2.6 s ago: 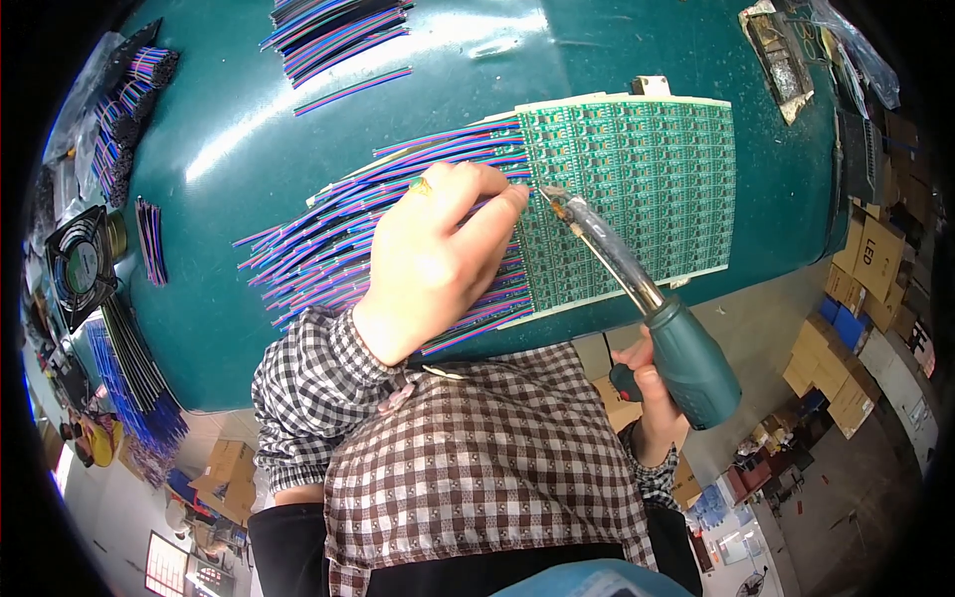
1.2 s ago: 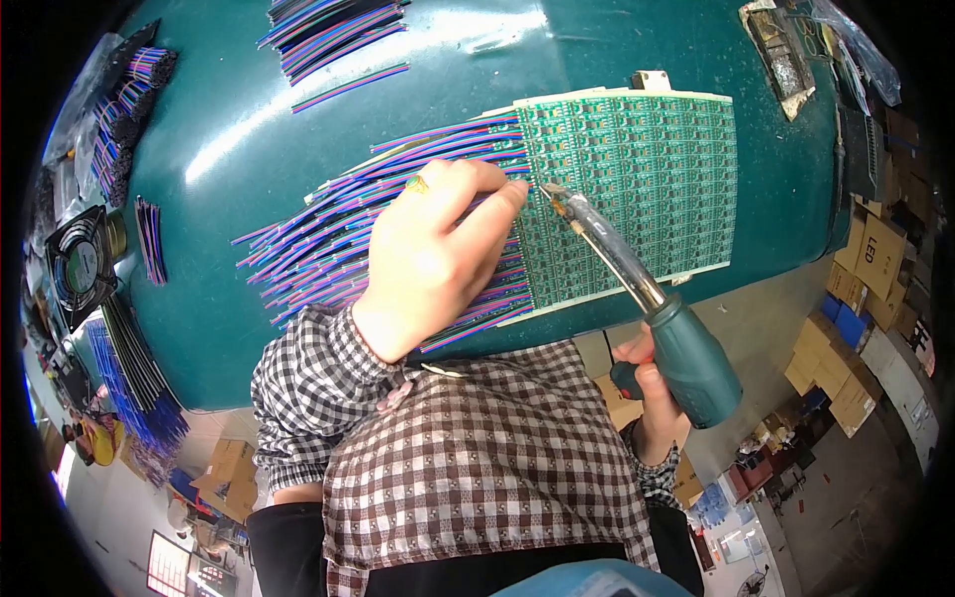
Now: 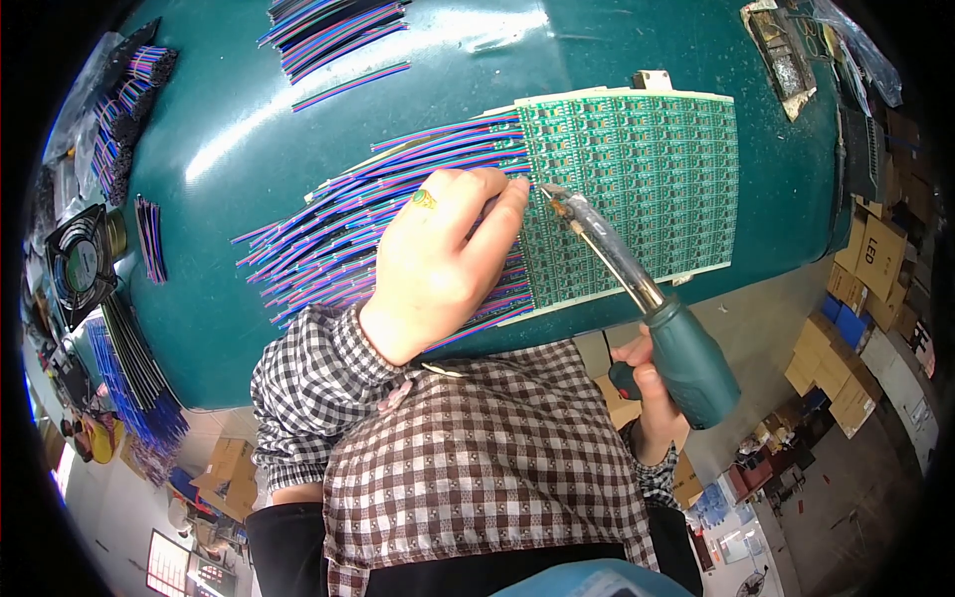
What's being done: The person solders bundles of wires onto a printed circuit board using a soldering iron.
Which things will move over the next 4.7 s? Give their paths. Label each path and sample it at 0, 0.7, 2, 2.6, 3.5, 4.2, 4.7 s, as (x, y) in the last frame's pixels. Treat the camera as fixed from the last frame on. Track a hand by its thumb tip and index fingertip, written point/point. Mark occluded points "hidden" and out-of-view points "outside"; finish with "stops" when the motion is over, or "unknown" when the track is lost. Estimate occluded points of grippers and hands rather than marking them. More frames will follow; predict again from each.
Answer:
green soldering gun: (668, 322) (730, 281) (718, 315) (687, 326) (666, 320) (671, 321) hidden
multicolored ribbon wire: (351, 85) (351, 85) (512, 190) stops
left hand: (497, 209)/(522, 187) (350, 117)/(357, 92) (500, 229)/(526, 199) (496, 228)/(526, 199) (499, 230)/(527, 202) (499, 227)/(527, 201) (498, 220)/(522, 202)
right hand: (630, 367)/(643, 319) (710, 329)/(697, 283) (696, 357)/(689, 309) (654, 376)/(656, 324) (632, 363)/(644, 317) (632, 365)/(645, 317) unknown

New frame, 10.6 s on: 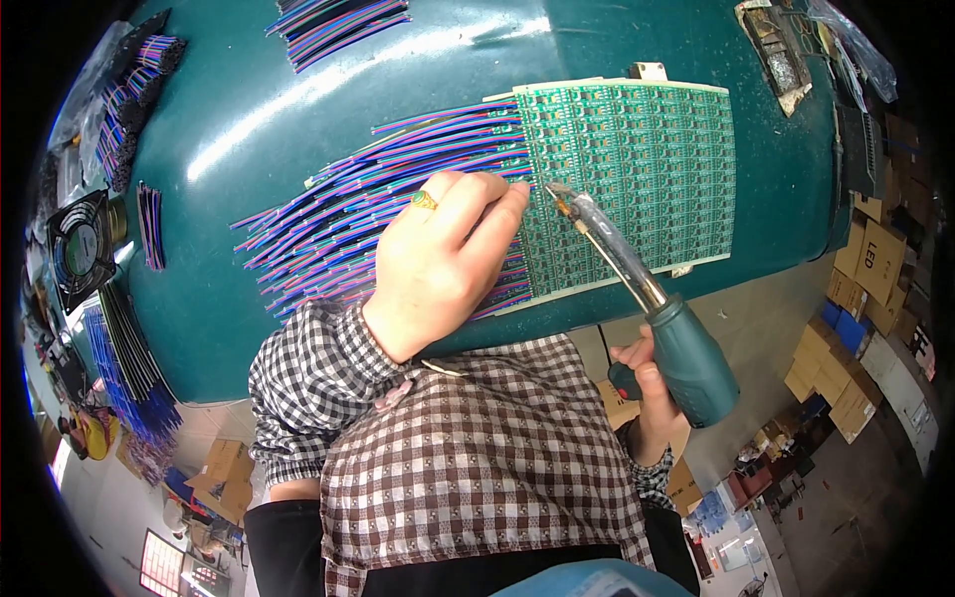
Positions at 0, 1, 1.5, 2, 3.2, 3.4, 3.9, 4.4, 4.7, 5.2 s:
green soldering gun: (671, 319) (739, 262) (736, 291) (720, 311) (658, 326) (656, 324) (661, 329) (659, 326) (656, 325) (666, 330)
multicolored ribbon wire: hidden (408, 77) (427, 139) (515, 190) stops
left hand: (497, 218)/(521, 193) (396, 83)/(382, 68) (430, 154)/(425, 138) (496, 231)/(522, 200) (498, 229)/(521, 204) (500, 235)/(524, 201) (500, 236)/(523, 202) (499, 235)/(523, 201) stops
right hand: (637, 362)/(646, 322) (728, 306)/(702, 270) (723, 331)/(702, 293) (704, 359)/(690, 311) (624, 365)/(626, 337) (624, 363)/(626, 338) (625, 368)/(637, 328) (623, 367)/(637, 325) (618, 365)/(635, 323) (631, 368)/(643, 322)

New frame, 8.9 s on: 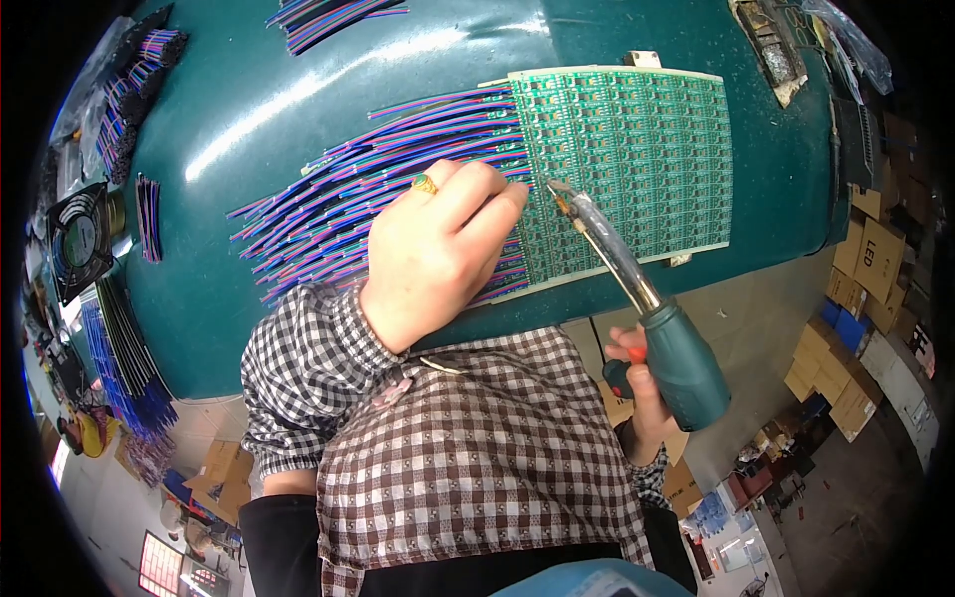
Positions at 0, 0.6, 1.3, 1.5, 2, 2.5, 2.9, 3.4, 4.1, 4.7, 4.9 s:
green soldering gun: (666, 324) (657, 322) (665, 322) (688, 319) (687, 293) (659, 292) (668, 274) (715, 264) (712, 275) stops
multicolored ribbon wire: hidden hidden hidden hidden hidden hidden hidden hidden (395, 74) (393, 49) (374, 54)
multicolored ribbon wire: hidden hidden hidden hidden hidden hidden hidden hidden (386, 60) (379, 49) (350, 66)
right hand: (628, 365)/(638, 319) (622, 365)/(637, 320) (625, 365)/(636, 321) (650, 368)/(653, 319) (676, 363)/(642, 302) (635, 363)/(613, 299) (653, 343)/(627, 282) (702, 321)/(677, 267) (700, 328)/(678, 282) stops

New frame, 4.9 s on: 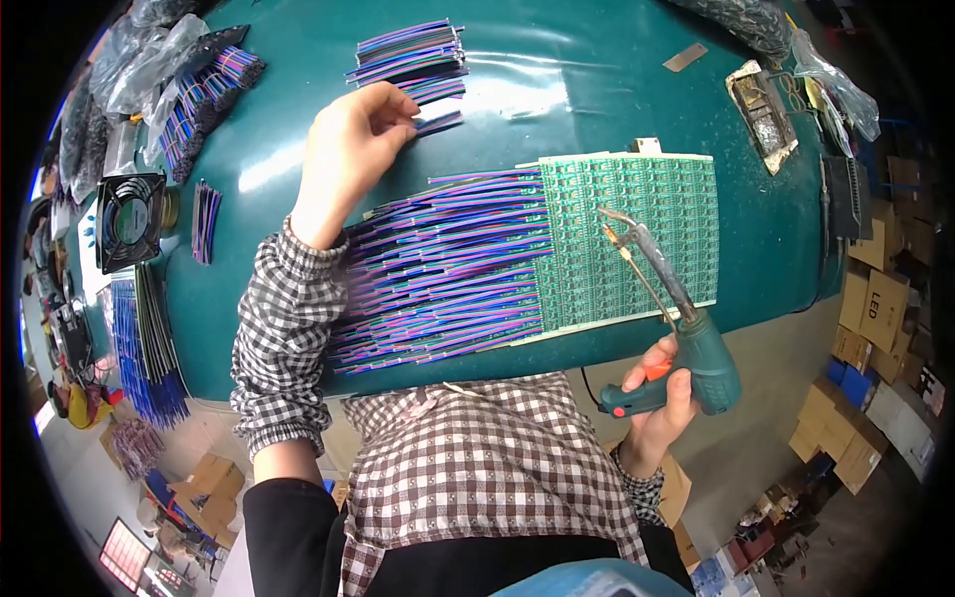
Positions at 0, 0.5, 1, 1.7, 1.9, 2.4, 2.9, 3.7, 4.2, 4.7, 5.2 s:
green soldering gun: (695, 328) (693, 334) (702, 349) (677, 370) (671, 372) (664, 366) (660, 363) (664, 363) (656, 359) (666, 364) (666, 365)
multicolored ribbon wire: (430, 124) (439, 131) (544, 260) (538, 256) (538, 257) hidden hidden (540, 256) stops
left hand: (411, 131)/(410, 118) (416, 135)/(419, 122) (519, 288)/(546, 265) stops
right hand: (682, 372)/(670, 335) (679, 378)/(667, 341) (687, 394)/(676, 352) (655, 413)/(652, 368) (648, 414)/(645, 373) (645, 407)/(639, 372) (638, 404)/(633, 372) (639, 406)/(636, 373) (628, 404)/(634, 370) (641, 407)/(639, 374) (641, 408)/(637, 372)

